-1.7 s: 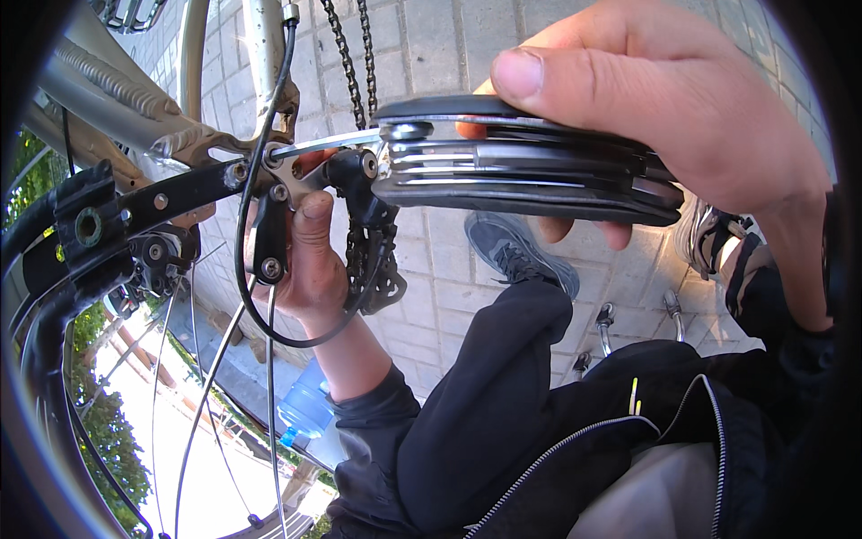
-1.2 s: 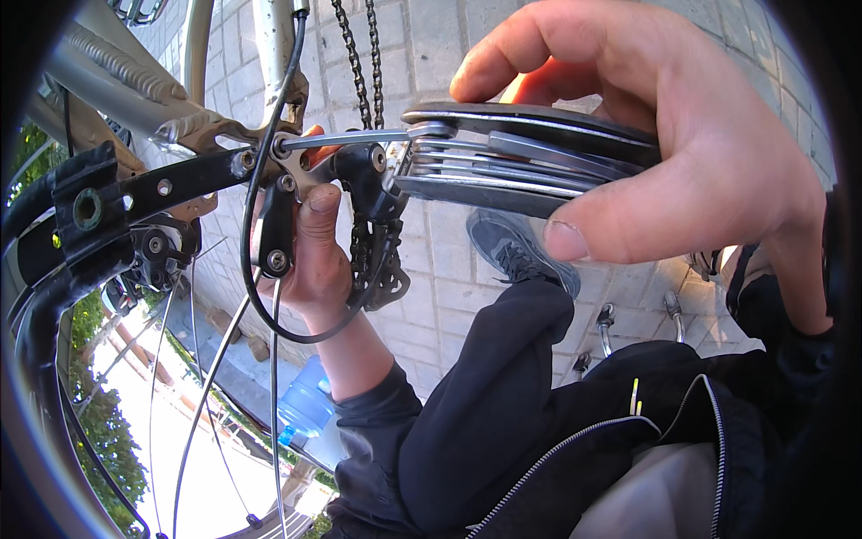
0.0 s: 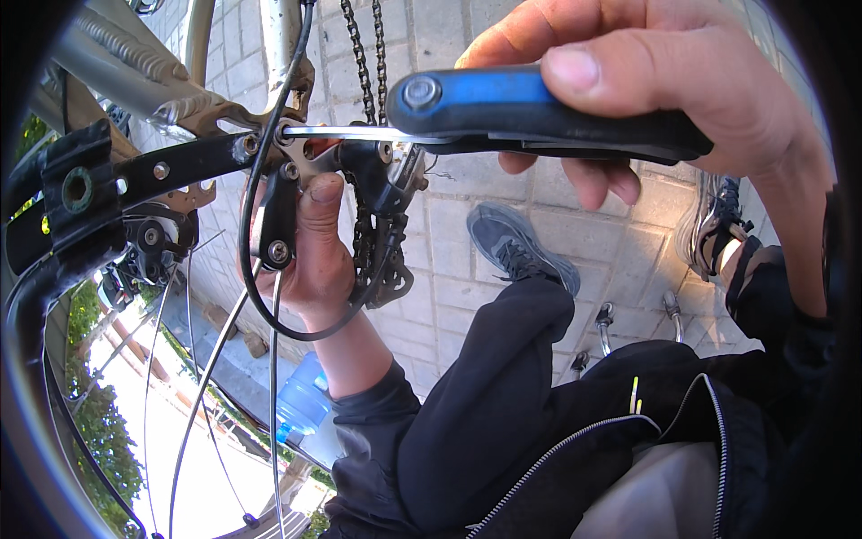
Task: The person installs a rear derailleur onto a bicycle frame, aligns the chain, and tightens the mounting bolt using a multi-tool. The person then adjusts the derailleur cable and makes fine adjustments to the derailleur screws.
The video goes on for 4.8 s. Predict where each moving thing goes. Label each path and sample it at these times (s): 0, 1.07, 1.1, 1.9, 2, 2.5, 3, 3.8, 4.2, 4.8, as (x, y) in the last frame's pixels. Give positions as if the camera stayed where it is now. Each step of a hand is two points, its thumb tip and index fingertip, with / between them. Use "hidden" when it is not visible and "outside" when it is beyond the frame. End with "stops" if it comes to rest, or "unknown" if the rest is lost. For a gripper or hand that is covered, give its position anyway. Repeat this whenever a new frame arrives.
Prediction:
black and blue folding multi-tool: (545, 115) (570, 115) (574, 112) (538, 81) (540, 84) (539, 132) (563, 145) (566, 122) (551, 122) (565, 95)
left hand: (327, 185)/(285, 146) (335, 172)/(293, 129) (335, 173)/(294, 129) (323, 172)/(285, 128) (322, 170)/(284, 128) (328, 182)/(292, 133) (325, 171)/(288, 136) (323, 170)/(286, 131) (328, 172)/(292, 138) (324, 169)/(287, 128)
right hand: (562, 107)/(498, 81) (512, 56)/(571, 150) (510, 53)/(567, 144) (528, 72)/(502, 74) (523, 60)/(492, 62) (548, 219)/(492, 73) (569, 213)/(510, 77) (473, 152)/(502, 136) (489, 64)/(505, 97) (472, 31)/(534, 129)

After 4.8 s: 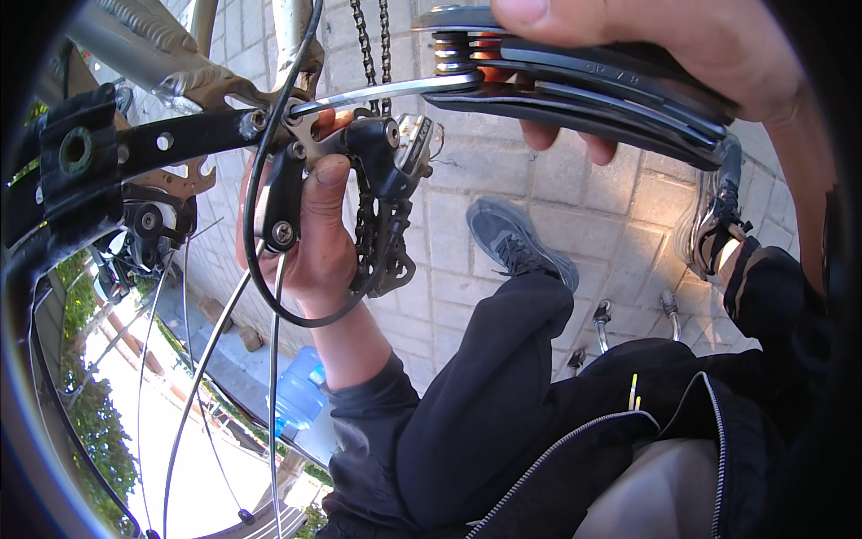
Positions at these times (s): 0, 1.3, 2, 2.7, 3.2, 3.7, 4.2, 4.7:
black and blue folding multi-tool: (576, 86) (552, 110) (568, 130) (533, 155) (553, 157) (548, 144) (590, 108) (604, 104)
black rear derailleur: (373, 156) (372, 159) (381, 151) (363, 174) (371, 164) (379, 151) (377, 156) (383, 148)
left hand: (329, 157)/(294, 115) (333, 156)/(293, 119) (330, 154)/(291, 114) (339, 154)/(302, 113) (336, 156)/(302, 124) (339, 155)/(306, 118) (347, 149)/(325, 126) (347, 152)/(318, 125)
right hand: (490, 21)/(544, 119) (485, 113)/(529, 148) (451, 78)/(566, 168) (443, 73)/(564, 186) (440, 72)/(523, 192) (442, 41)/(497, 146) (409, 36)/(456, 157) (431, 30)/(434, 132)

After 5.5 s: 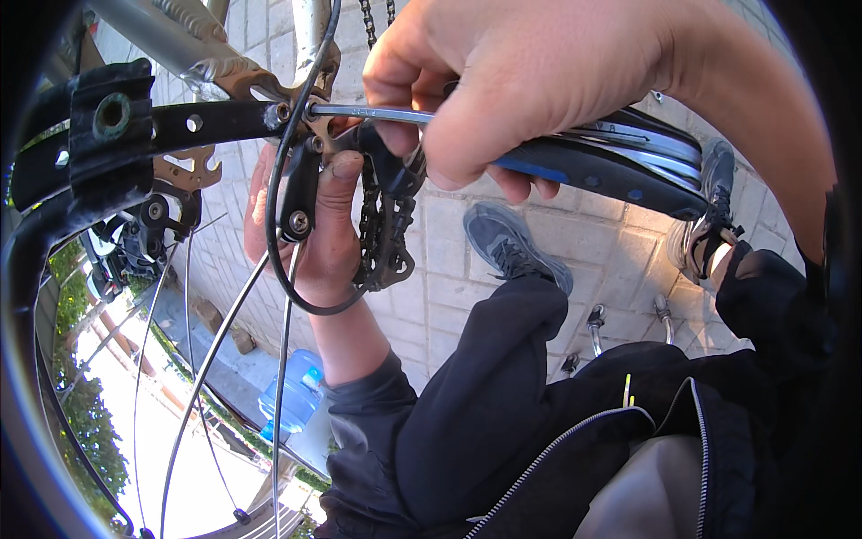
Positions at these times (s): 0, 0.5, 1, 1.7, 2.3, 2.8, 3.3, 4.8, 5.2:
black and blue folding multi-tool: (582, 155) (559, 142) (538, 193) (549, 143) (522, 169) (524, 176) (612, 213) (540, 131) (550, 141)
black rear derailleur: (382, 158) (373, 160) (363, 171) (363, 171) (374, 179) (378, 179) (380, 159) (377, 162) (371, 171)
left hand: (344, 154)/(315, 123) (341, 158)/(314, 125) (360, 140)/(336, 118) (349, 157)/(322, 135) (348, 151)/(324, 130) (336, 150)/(326, 125) (349, 155)/(312, 116) (344, 160)/(310, 122) (344, 162)/(312, 125)
right hand: (449, 122)/(425, 139) (396, 110)/(407, 167) (429, 107)/(472, 169) (354, 127)/(391, 196) (348, 104)/(383, 181) (348, 99)/(375, 167) (573, 112)/(555, 164) (522, 100)/(444, 89) (521, 67)/(465, 134)

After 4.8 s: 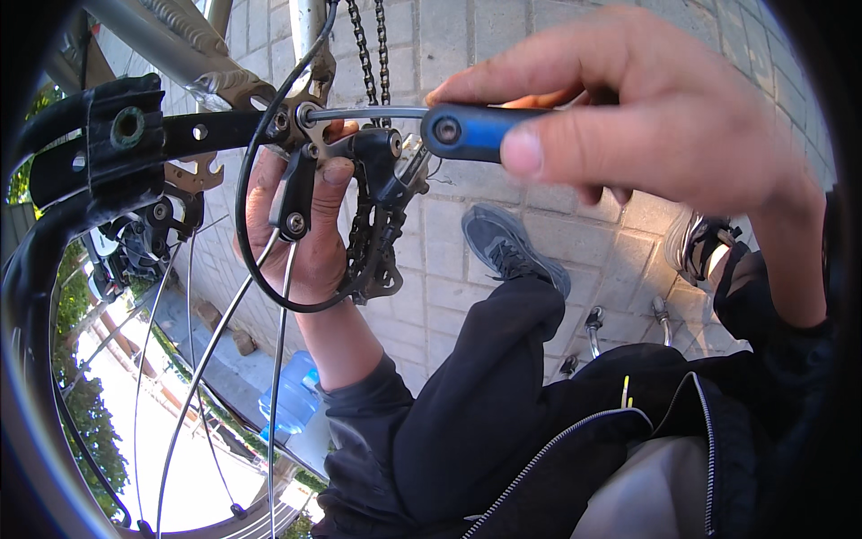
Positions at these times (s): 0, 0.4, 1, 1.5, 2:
black and blue folding multi-tool: (532, 135) (543, 144) (531, 123) (516, 126) (523, 127)
right hand: (514, 104)/(440, 94) (513, 72)/(460, 137) (512, 186)/(427, 84) (514, 178)/(446, 114) (467, 155)/(453, 91)

